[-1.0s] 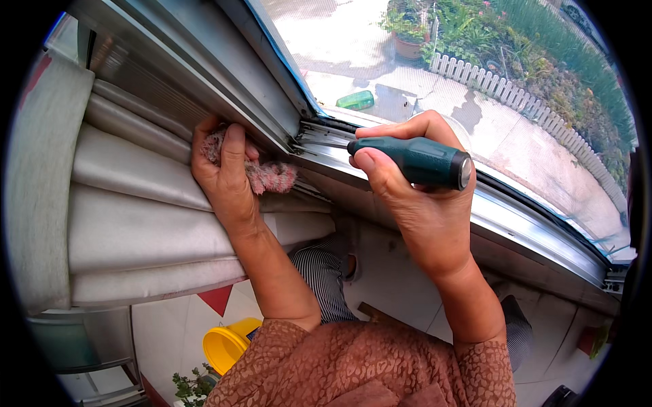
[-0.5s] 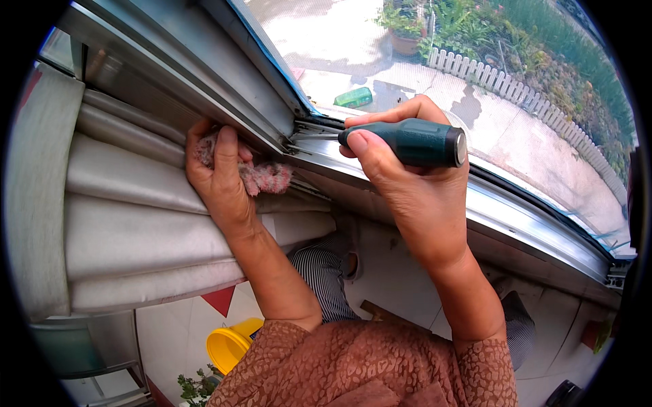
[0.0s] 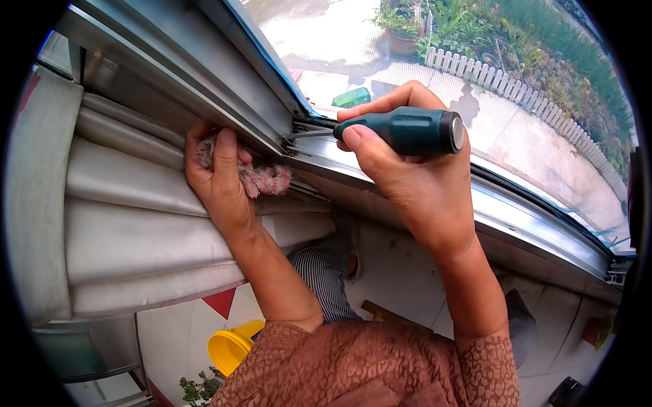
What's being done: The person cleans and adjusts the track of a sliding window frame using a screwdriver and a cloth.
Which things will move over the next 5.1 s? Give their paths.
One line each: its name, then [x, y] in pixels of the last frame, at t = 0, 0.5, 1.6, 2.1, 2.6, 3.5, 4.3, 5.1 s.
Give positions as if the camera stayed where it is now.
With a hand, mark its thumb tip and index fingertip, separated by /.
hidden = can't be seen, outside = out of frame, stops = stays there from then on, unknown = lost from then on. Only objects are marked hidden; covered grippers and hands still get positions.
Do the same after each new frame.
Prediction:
green-handled screwdriver: [389, 131] [394, 127] [388, 138] [390, 137] [385, 137] [398, 113] [394, 113] [387, 112]
left hand: [223, 128]/[218, 114] [225, 127]/[219, 114] [230, 129]/[222, 115] [231, 129]/[222, 117] [228, 127]/[222, 115] [225, 129]/[218, 116] [236, 131]/[224, 119] [239, 129]/[229, 118]
right hand: [347, 136]/[357, 123] [351, 131]/[361, 118] [353, 141]/[365, 125] [352, 142]/[366, 130] [350, 139]/[367, 129] [360, 121]/[372, 108] [351, 110]/[378, 115] [355, 113]/[369, 100]

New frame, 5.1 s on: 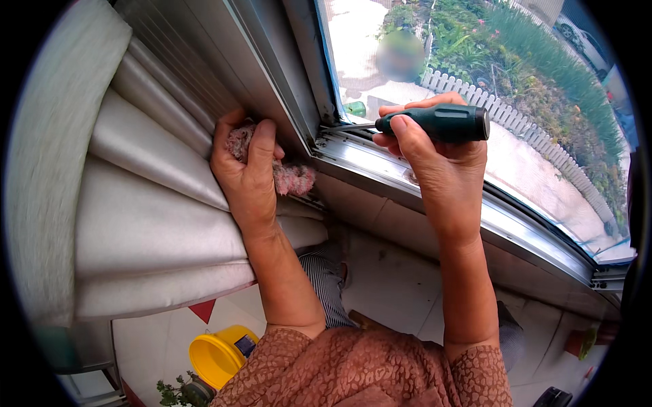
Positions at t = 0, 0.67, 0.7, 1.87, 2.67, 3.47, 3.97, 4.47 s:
green-handled screwdriver: [420, 123] [424, 109] [420, 110] [411, 174] [405, 175] [408, 175] [419, 151] [424, 152]
right hand: [393, 120]/[405, 110] [393, 110]/[399, 105] [393, 110]/[398, 105] [393, 179]/[386, 150] [383, 178]/[381, 149] [388, 178]/[383, 152] [391, 161]/[390, 133] [396, 155]/[398, 134]

